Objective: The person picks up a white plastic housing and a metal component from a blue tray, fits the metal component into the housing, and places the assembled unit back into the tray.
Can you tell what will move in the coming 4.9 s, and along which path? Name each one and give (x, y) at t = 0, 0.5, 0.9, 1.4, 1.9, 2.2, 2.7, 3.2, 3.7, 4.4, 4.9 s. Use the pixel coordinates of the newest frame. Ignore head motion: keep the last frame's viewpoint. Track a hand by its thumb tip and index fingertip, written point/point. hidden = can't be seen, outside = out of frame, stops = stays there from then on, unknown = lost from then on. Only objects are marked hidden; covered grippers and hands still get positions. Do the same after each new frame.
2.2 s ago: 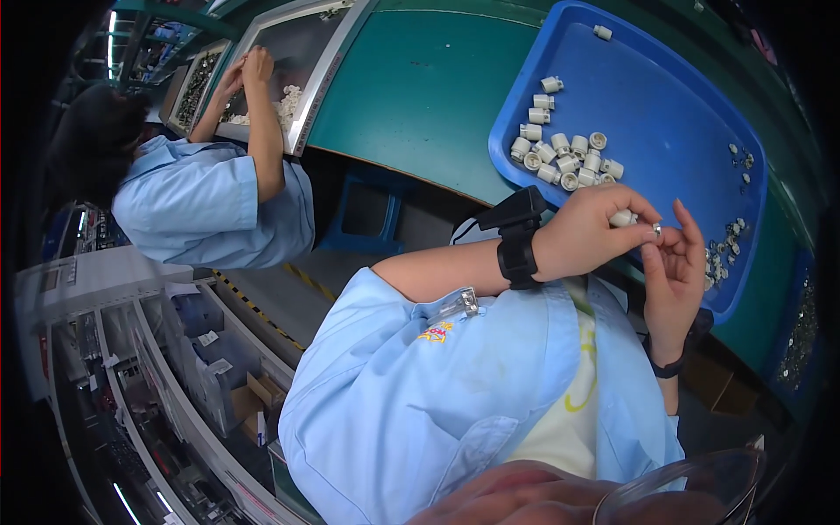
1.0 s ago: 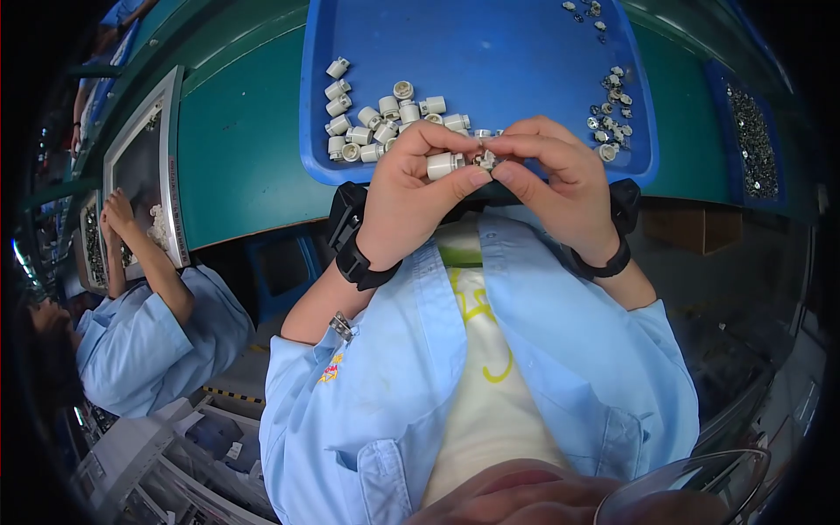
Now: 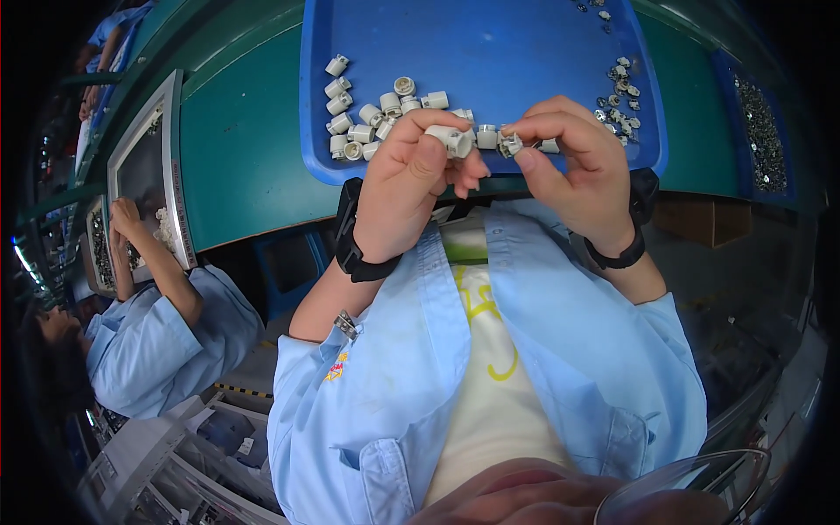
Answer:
white cylindrical housing: (449, 140) (468, 155) (471, 159) (475, 168) (474, 173) (473, 176) stops
small metal contact insert: (509, 144) (497, 156) (495, 158) (497, 166) (497, 172) (495, 176) stops
left hand: (438, 143)/(460, 127) (478, 180)/(472, 132) (480, 186)/(474, 139) (483, 192)/(475, 149) (487, 197)/(478, 155) (486, 202)/(477, 161) (487, 204)/(478, 161) (486, 207)/(475, 164) (490, 210)/(478, 167) unknown
right hand: (521, 156)/(511, 135) (518, 168)/(502, 137) (517, 170)/(498, 140) (508, 185)/(504, 147) (507, 195)/(514, 167) (508, 196)/(513, 169) (514, 191)/(515, 166) (517, 192)/(517, 171) (514, 198)/(522, 183) stops

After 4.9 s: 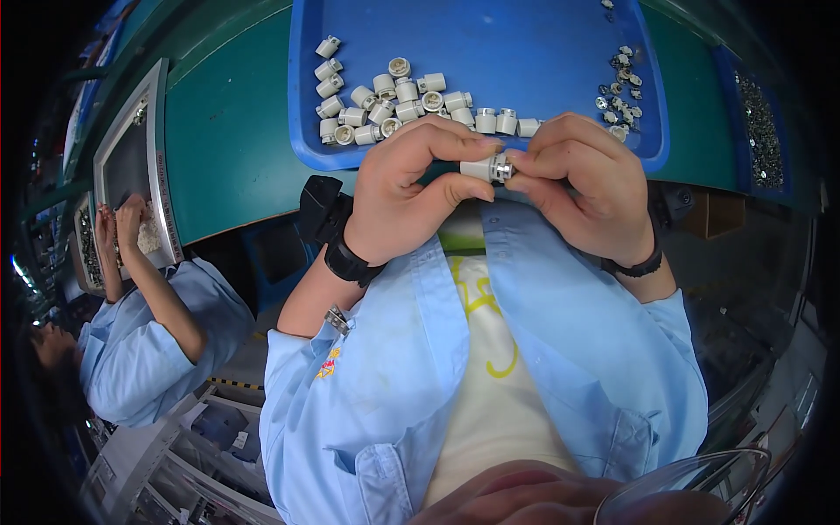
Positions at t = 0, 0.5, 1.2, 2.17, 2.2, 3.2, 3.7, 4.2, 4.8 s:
white cylindrical housing: (478, 168) (488, 162) (483, 162) (489, 202) (487, 202) hidden outside hidden hidden
small metal contact insert: (503, 168) (516, 166) (509, 162) (506, 202) (504, 202) hidden hidden hidden hidden
left hand: (491, 192)/(483, 155) (493, 186)/(489, 145) (496, 189)/(486, 147) (493, 221)/(491, 193) (493, 223)/(490, 194) (389, 101)/(379, 74) (382, 97)/(384, 86) (411, 81)/(409, 74) (450, 113)/(444, 92)
right hand: (520, 183)/(527, 169) (535, 175)/(538, 153) (526, 177)/(531, 155) (516, 213)/(516, 180) (516, 213)/(514, 181) unknown

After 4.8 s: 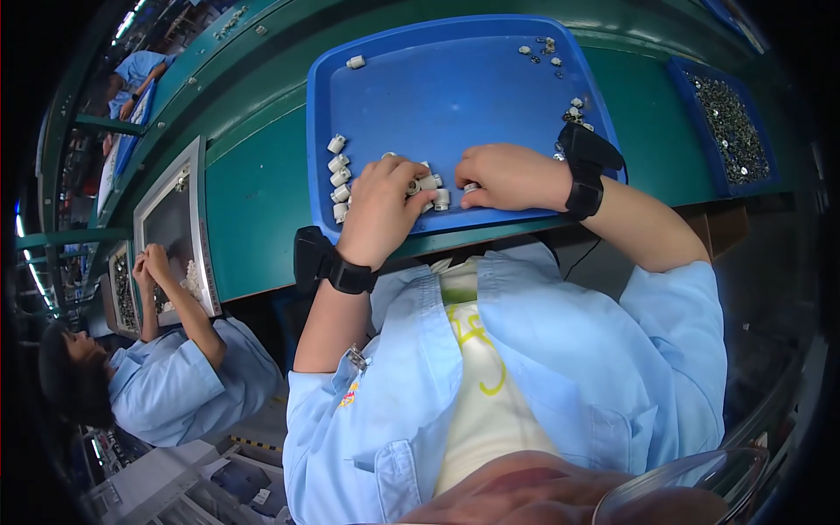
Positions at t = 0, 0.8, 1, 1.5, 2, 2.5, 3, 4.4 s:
white cylindrical housing: hidden (424, 173) (425, 162) (433, 175) (444, 178) (447, 177) (446, 187) (444, 216)
small metal contact insert: hidden hidden hidden (573, 107) (549, 90) (510, 125) (477, 177) (471, 198)
left hand: (428, 190)/(422, 173) (419, 177)/(422, 160) (428, 178)/(427, 157) (444, 185)/(442, 156) (463, 181)/(464, 172) (482, 176)/(479, 162) (468, 185)/(479, 171) (471, 215)/(457, 149)
right hand: (467, 199)/(465, 185) (569, 96)/(566, 85) (573, 106)/(569, 95) (572, 96)/(574, 95) (554, 89)/(544, 82) (533, 127)/(525, 110) (503, 182)/(495, 172) (485, 208)/(471, 183)

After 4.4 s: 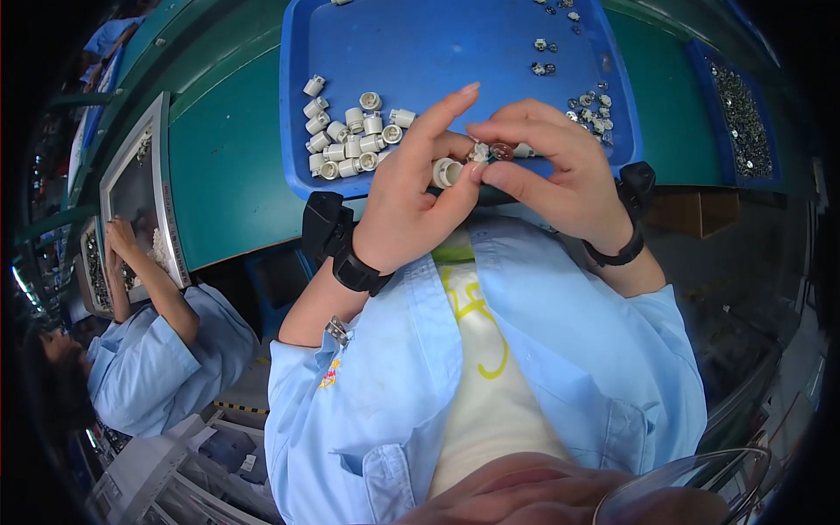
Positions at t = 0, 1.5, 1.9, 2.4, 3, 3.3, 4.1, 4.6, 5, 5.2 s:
white cylindrical housing: (448, 173) (459, 172) (461, 172) (461, 171) (462, 173) (464, 173) (459, 174) (461, 177) (450, 171) (463, 185)
small metal contact insert: (482, 154) (470, 173) (473, 174) (473, 174) (474, 175) (472, 175) (472, 175) (468, 179) (459, 173) (469, 186)
left hand: (478, 173)/(469, 94) (440, 140)/(461, 157) (444, 140)/(459, 161) (450, 147)/(452, 166) (450, 143)/(451, 164) (453, 149)/(448, 166) (444, 145)/(441, 166) (447, 151)/(441, 169) (433, 144)/(435, 165) (448, 156)/(444, 173)
right hand: (498, 167)/(484, 136) (483, 191)/(483, 165) (486, 186)/(487, 163) (486, 186)/(488, 170) (490, 184)/(486, 165) (490, 182)/(484, 165) (486, 183)/(488, 170) (480, 188)/(478, 169) (491, 201)/(476, 172) (483, 198)/(477, 173)

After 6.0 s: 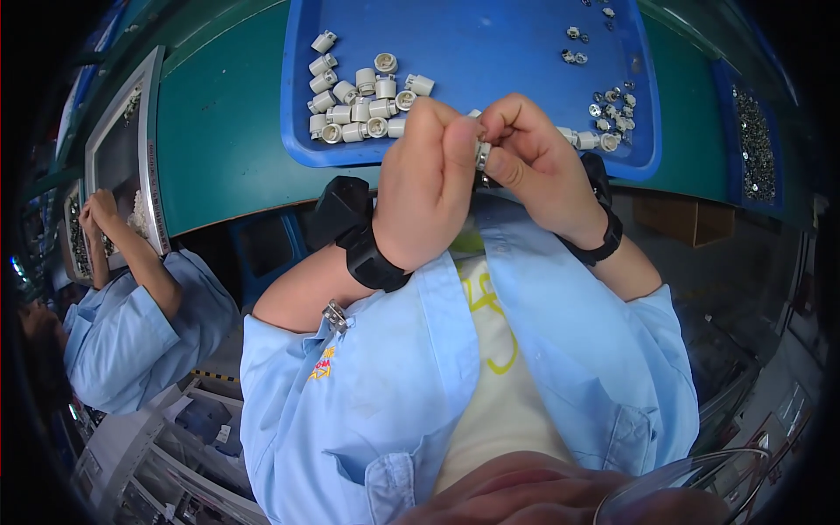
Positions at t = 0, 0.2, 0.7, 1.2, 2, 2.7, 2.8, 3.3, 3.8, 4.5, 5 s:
white cylindrical housing: (479, 156) (471, 145) (476, 148) outside outside hidden hidden hidden hidden hidden hidden
small metal contact insert: (486, 157) (478, 146) (479, 148) outside hidden hidden hidden hidden hidden hidden hidden
white cylindrical housing: (386, 63) (386, 63) (386, 63) (386, 63) (386, 63) (417, 69) (411, 55) (432, 75) (451, 127) (444, 131) (431, 129)
small metal contact insert: (574, 33) (574, 33) (574, 33) (574, 33) (574, 33) (574, 33) (574, 33) (581, 16) (485, 110) (476, 116) (478, 116)
left hand: (469, 123)/(460, 135) (459, 109)/(451, 130) (463, 118)/(456, 125) (395, 65)/(382, 36) (401, 102)/(403, 81) (415, 77)/(427, 55) (418, 69)/(429, 42) (441, 73)/(446, 54) (490, 121)/(488, 97) (476, 131)/(482, 94) (460, 113)/(479, 94)
right hand: (492, 160)/(488, 137) (489, 155)/(482, 131) (474, 171)/(480, 130) outside outside (590, 23)/(590, 15) (593, 27)/(593, 18) (571, 28)/(567, 14) (505, 130)/(483, 89) (505, 138)/(506, 126) (510, 133)/(511, 118)

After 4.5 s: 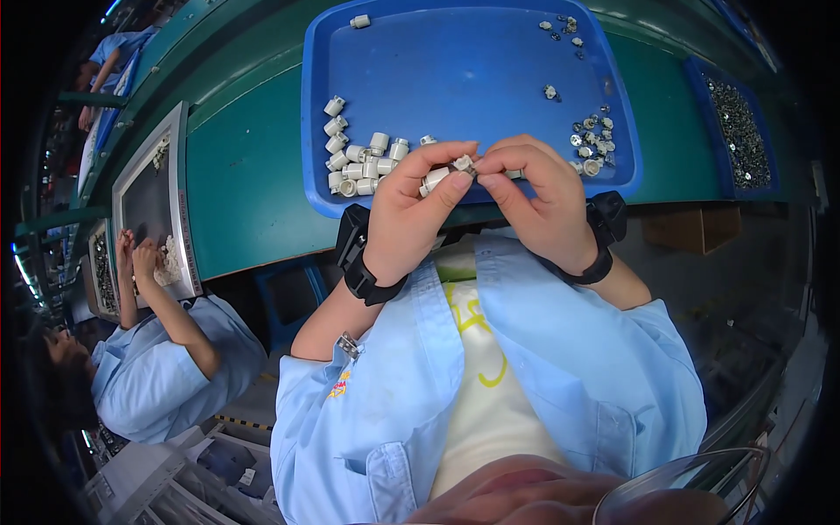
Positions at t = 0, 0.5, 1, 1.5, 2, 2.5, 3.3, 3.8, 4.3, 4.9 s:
white cylindrical housing: (434, 180) (426, 180) (438, 190) (437, 198) (449, 193) (459, 195) (466, 197) (463, 202) (463, 205) (464, 209)
small metal contact insert: (465, 164) (467, 164) (470, 173) (469, 185) (487, 182) (497, 182) (486, 196) (482, 202) (485, 205) (486, 209)
left hand: (465, 177)/(467, 145) (450, 163)/(466, 144) (459, 183)/(466, 161) (463, 196)/(460, 184) (465, 204)/(461, 170) (469, 199)/(465, 177) (475, 216)/(470, 178) (479, 228)/(464, 193) (480, 229)/(467, 197) (482, 235)/(467, 202)
right hand: (489, 179)/(487, 169) (493, 174)/(491, 161) (491, 182)/(487, 168) (482, 201)/(474, 174) (498, 194)/(499, 175) (508, 194)/(508, 174) (504, 207)/(500, 189) (502, 216)/(494, 195) (501, 219)/(502, 202) (504, 220)/(506, 207)

